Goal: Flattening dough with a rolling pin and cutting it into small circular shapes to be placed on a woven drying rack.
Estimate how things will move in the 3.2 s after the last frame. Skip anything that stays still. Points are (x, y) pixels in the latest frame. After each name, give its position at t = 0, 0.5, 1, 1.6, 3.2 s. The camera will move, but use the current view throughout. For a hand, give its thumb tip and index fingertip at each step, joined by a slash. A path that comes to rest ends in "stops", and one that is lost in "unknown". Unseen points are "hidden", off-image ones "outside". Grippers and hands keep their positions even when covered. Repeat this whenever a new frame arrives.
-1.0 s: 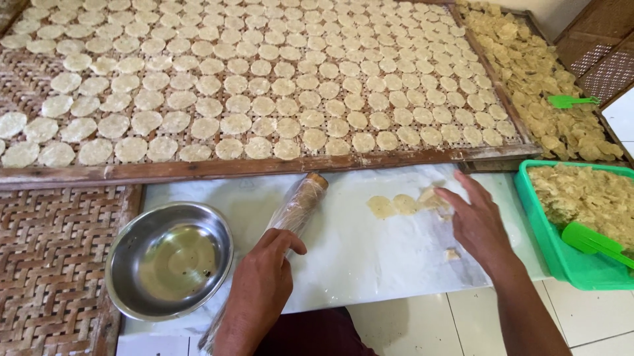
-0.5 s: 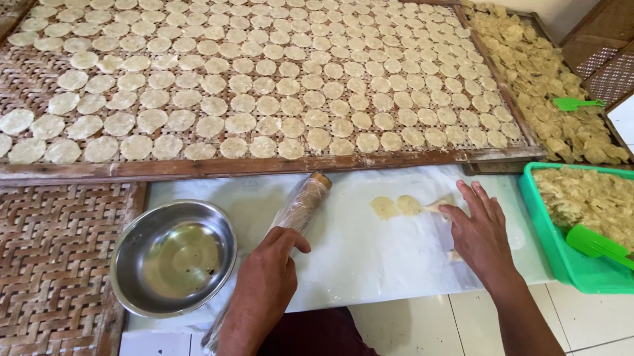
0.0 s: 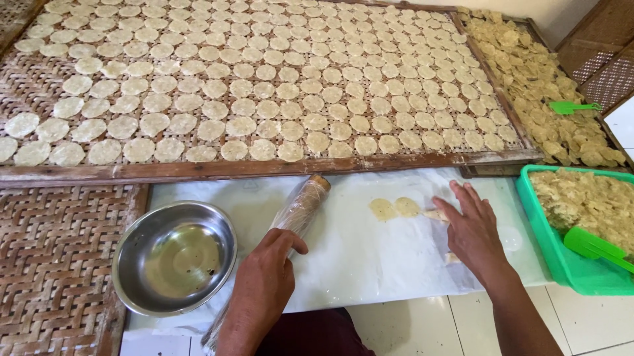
thin round dough disc: (407, 207) (407, 207) (407, 207) (408, 207) (421, 195)
crumpled dough scrap: (436, 215) (452, 229) hidden hidden (448, 231)
right hand: (457, 228)/(436, 202) (469, 248)/(452, 236) (433, 233)/(412, 215) (409, 221)/(410, 206) (431, 195)/(427, 176)

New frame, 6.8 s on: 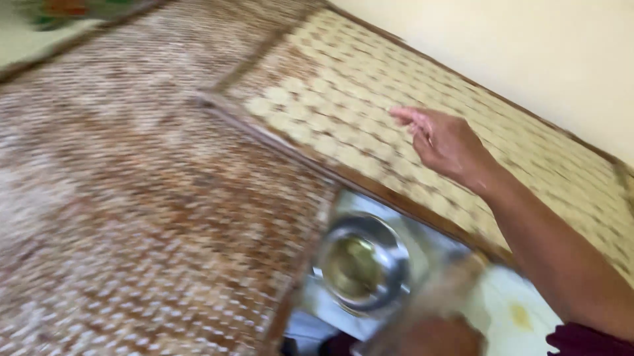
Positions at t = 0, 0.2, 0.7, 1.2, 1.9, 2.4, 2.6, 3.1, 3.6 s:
left hand: outside/(454, 354) (429, 351)/(453, 353) (441, 323)/(465, 327) (439, 325)/(462, 327) (440, 327)/(464, 329) (445, 330)/(464, 332) (447, 329)/(466, 332) (451, 330)/(468, 333) (453, 332)/(470, 334)
right hand: (419, 136)/(397, 111) (544, 251)/(537, 214) outside/(595, 331) outside/(574, 321) outside/(565, 329) (592, 341)/(610, 292) (592, 352)/(587, 294) outside/(579, 317) outside/(575, 308)

